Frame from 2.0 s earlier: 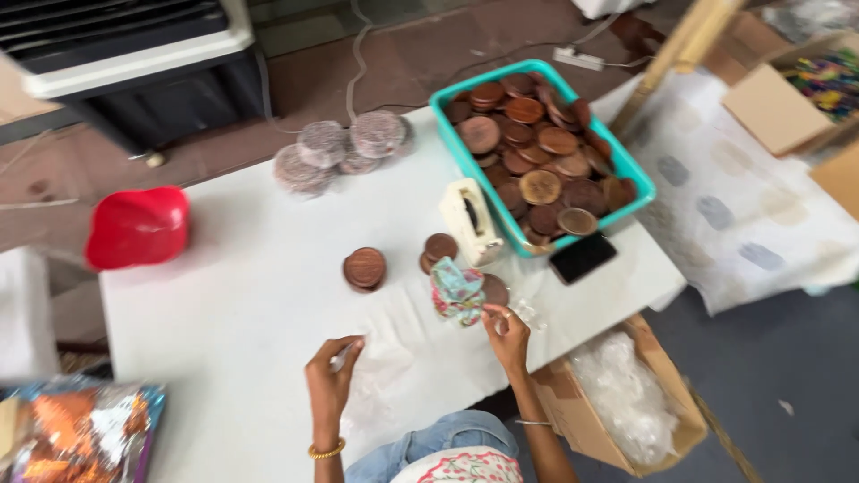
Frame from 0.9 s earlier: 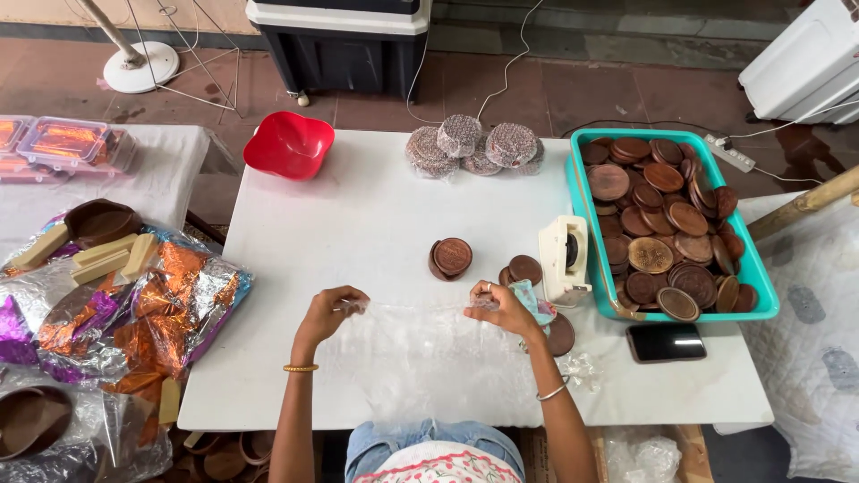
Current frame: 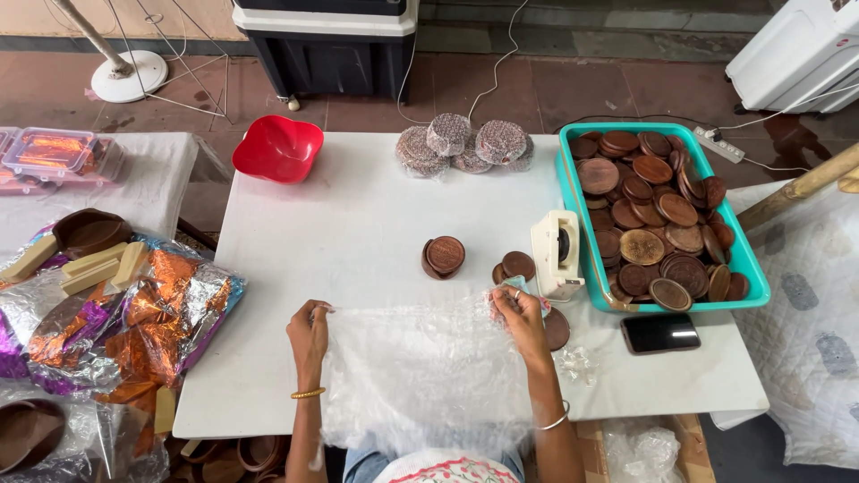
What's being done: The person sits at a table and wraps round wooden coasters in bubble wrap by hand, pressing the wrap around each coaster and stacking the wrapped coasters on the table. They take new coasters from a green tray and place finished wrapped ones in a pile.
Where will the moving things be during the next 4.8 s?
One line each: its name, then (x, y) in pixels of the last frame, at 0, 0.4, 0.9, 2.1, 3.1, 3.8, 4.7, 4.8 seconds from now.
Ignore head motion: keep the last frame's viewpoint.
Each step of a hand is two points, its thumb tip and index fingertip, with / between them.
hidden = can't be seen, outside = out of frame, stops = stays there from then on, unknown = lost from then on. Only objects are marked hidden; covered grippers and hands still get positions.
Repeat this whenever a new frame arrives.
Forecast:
clear bubble wrap sheet: (423, 376) (421, 369) (428, 359) (454, 385) (484, 391) (483, 401) (478, 392) (477, 393)
left hand: (318, 309)/(331, 310) (320, 308)/(329, 321) (326, 287)/(330, 306) (393, 315)/(376, 301) (442, 317)/(449, 328) (453, 318)/(455, 343) (437, 315)/(443, 339) (437, 317)/(443, 343)
right hand: (495, 293)/(490, 297) (507, 285)/(496, 298) (512, 275)/(503, 278) (472, 336)/(490, 312) (473, 332)/(487, 307) (508, 308)/(501, 320) (522, 315)/(509, 328) (526, 315)/(514, 332)

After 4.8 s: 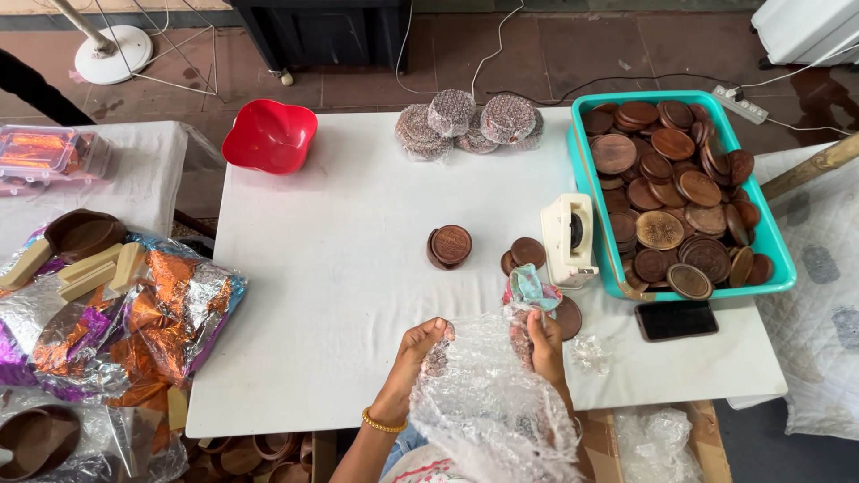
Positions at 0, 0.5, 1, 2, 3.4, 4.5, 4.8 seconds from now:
clear bubble wrap sheet: (486, 396) (488, 410) (477, 416) (480, 409) (433, 354) (409, 331) (405, 320)
stack of round wooden coasters: (450, 247) (450, 247) (450, 247) (450, 247) (450, 247) (415, 292) (415, 299)
left hand: (442, 321)/(449, 348) (447, 325)/(459, 344) (454, 328)/(470, 337) (458, 327)/(465, 329) (423, 302)/(407, 297) (383, 318)/(382, 318) (348, 297)/(344, 297)
right hand: (535, 312)/(522, 329) (493, 313)/(510, 298) (466, 366)/(468, 345) (456, 352)/(477, 320) (452, 284)/(459, 291) (413, 276)/(416, 267) (426, 276)/(433, 269)

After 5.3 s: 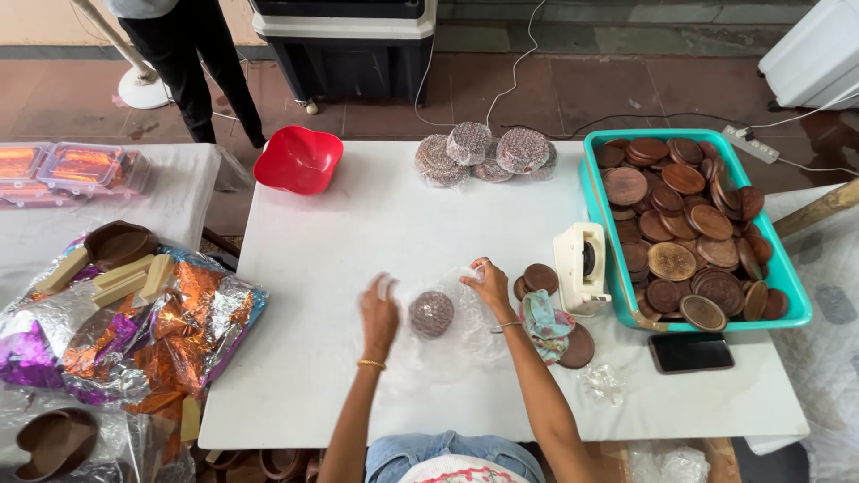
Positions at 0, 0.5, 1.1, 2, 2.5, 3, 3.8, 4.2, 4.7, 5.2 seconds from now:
left hand: (394, 302)/(394, 280) (408, 322)/(380, 304) (402, 314)/(418, 293) (447, 343)/(430, 296) (429, 349)/(423, 294) (423, 351)/(427, 293) stops
right hand: (459, 278)/(473, 266) (471, 278)/(483, 264) (431, 346)/(429, 286) (430, 341)/(431, 284) (430, 323)/(430, 284) (439, 328)/(434, 319) (442, 319)/(438, 315) (451, 310)/(450, 307) (570, 330)/(573, 321) (607, 378)/(633, 383)

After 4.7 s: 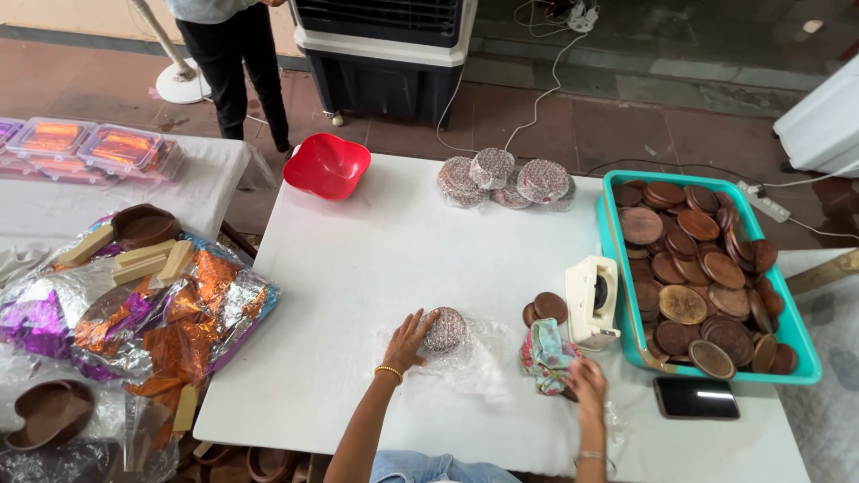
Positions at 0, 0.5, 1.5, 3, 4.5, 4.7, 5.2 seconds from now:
clear bubble wrap sheet: (454, 352) (451, 352) (445, 345) (444, 336) (434, 344) stops
left hand: (421, 366)/(436, 310) (420, 367)/(435, 311) (422, 363)/(432, 307) (406, 291)/(402, 294) (440, 374)/(438, 309) (434, 374)/(437, 308) (438, 371)/(417, 305)
right hand: (574, 363)/(577, 355) (607, 419)/(633, 427) (450, 347)/(460, 313) (436, 364)/(440, 305) (442, 368)/(446, 307) (442, 369)/(446, 308) (439, 367)/(458, 311)

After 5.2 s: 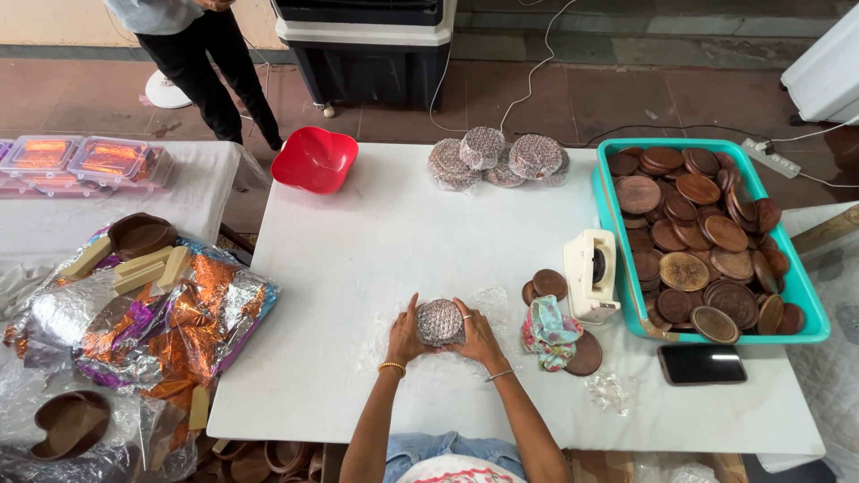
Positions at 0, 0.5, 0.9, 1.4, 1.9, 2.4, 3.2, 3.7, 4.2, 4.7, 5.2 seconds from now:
clear bubble wrap sheet: (436, 333) (441, 339) (441, 339) (450, 333) (439, 349) (452, 329) (450, 335) (457, 338) (461, 330) (449, 335) (440, 352)
left hand: (441, 356)/(415, 292) (441, 331)/(404, 304) (437, 306)/(404, 322) (437, 339)/(399, 330) (388, 349)/(384, 346) (414, 362)/(398, 303) (391, 297)/(389, 296) (384, 293)/(384, 293) (405, 311)/(373, 311) (444, 338)/(423, 299) (436, 302)/(438, 298)
right hand: (442, 352)/(456, 295) (447, 332)/(463, 300) (448, 318)/(464, 317) (465, 342)/(488, 319) (490, 339)/(489, 337) (506, 323)/(526, 325) (424, 341)/(443, 292) (440, 354)/(444, 299) (501, 333)/(519, 294) (489, 308)/(495, 315) (474, 330)/(488, 320)

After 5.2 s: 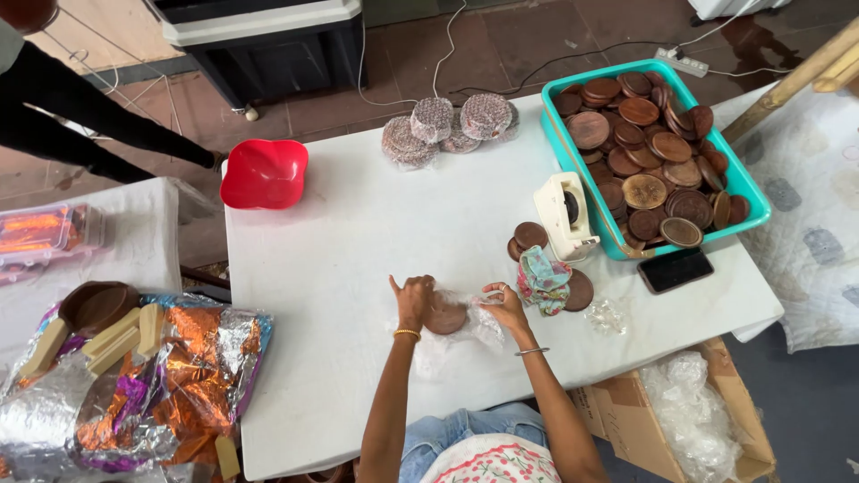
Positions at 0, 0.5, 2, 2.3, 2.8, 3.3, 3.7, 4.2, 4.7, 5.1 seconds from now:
clear bubble wrap sheet: (450, 333) (437, 335) (425, 329) (435, 330) (436, 322) (439, 316) (438, 308) (441, 301) stops
left hand: (431, 286)/(433, 282) (401, 275)/(398, 275) (396, 342)/(405, 332) (400, 341)/(408, 327) (444, 330)/(445, 335) (458, 335)/(448, 332) (463, 337)/(448, 310) (453, 339)/(448, 310) (439, 327)/(441, 309) (447, 349)/(437, 342)
right hand: (475, 302)/(485, 288) (431, 308)/(436, 303) (438, 317)/(432, 310) (449, 353)/(416, 312) (452, 344)/(422, 289) (449, 333)/(422, 292) (433, 305)/(431, 288) (450, 297)/(467, 276) (448, 292)/(465, 295) (448, 291)/(462, 285)

